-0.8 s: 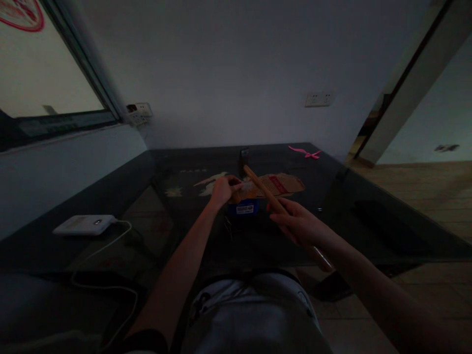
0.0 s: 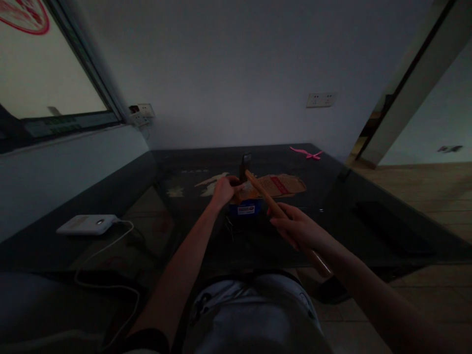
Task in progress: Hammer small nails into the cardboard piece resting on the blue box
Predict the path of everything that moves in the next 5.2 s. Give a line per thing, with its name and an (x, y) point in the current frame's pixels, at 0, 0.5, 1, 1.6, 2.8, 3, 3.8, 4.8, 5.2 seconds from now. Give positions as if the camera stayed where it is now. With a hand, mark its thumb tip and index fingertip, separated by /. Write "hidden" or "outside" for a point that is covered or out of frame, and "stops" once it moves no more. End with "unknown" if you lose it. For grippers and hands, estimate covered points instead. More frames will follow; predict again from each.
wooden-handled hammer: (272, 204) (273, 206) (275, 203) (275, 202) (301, 222) (310, 228) (308, 237) stops
left hand: (243, 187)/(241, 185) (243, 188)/(241, 185) (243, 187)/(242, 185) (242, 188)/(241, 186) (237, 181)/(234, 168) (220, 187)/(219, 183) (232, 235)/(231, 233) (228, 208)/(226, 208) (230, 205)/(228, 198)
right hand: (269, 221)/(268, 216) (269, 222)/(269, 216) (271, 220)/(270, 214) (271, 220)/(270, 214) (307, 254)/(301, 239) (316, 266)/(308, 251) (311, 271)/(303, 258) (312, 274)/(303, 261) (310, 270)/(303, 256)

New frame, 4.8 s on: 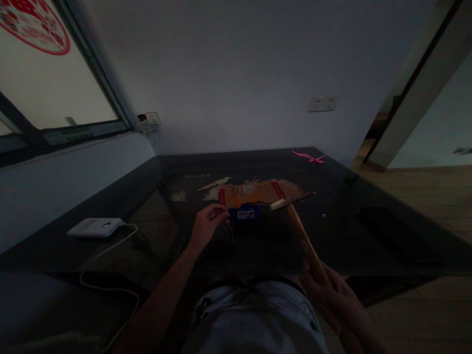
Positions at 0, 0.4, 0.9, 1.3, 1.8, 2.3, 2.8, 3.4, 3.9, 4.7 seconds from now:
wooden-handled hammer: (307, 243) (306, 242) (298, 239) (293, 219) (278, 196) (275, 204) stops
small metal nail: (227, 211) (228, 203) (244, 181) (243, 187) stops
left hand: (227, 212)/(226, 212) (229, 209)/(228, 202) (246, 181)/(244, 180) (245, 186)/(244, 185) (244, 189)/(244, 186) stops
right hand: (310, 280)/(302, 267) (308, 276)/(302, 262) (302, 276)/(296, 260) (290, 248)/(287, 234) (275, 217)/(274, 210) (271, 218)/(270, 212) stops

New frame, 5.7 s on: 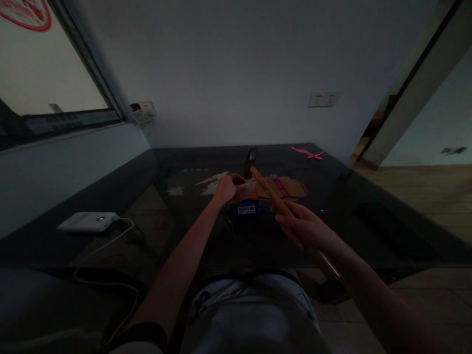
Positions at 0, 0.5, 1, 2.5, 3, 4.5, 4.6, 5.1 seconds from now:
wooden-handled hammer: (279, 200) (280, 199) (280, 197) (272, 202) (274, 205) (288, 201) (291, 202) (292, 204)
right hand: (274, 217)/(271, 212) (274, 216)/(272, 211) (275, 216)/(272, 211) (267, 214)/(266, 209) (268, 216)/(266, 212) (284, 218)/(279, 212) (287, 218)/(282, 212) (288, 220)/(283, 215)

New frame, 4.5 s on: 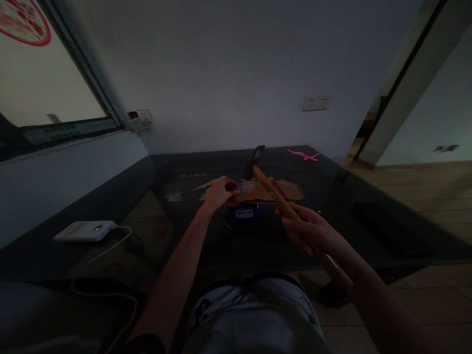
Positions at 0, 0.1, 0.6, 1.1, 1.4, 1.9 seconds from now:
wooden-handled hammer: (283, 204) (286, 204) (288, 207) (288, 222) (296, 224) (309, 226)
left hand: (239, 192)/(238, 187) (238, 191)/(237, 188) (238, 189)/(238, 188) (239, 190)/(239, 187) (222, 187)/(221, 181) (222, 191)/(221, 185)
right hand: (280, 220)/(275, 214) (283, 220)/(278, 214) (284, 222)/(280, 217) (284, 237)/(280, 232) (293, 239)/(287, 233) (306, 242)/(299, 233)

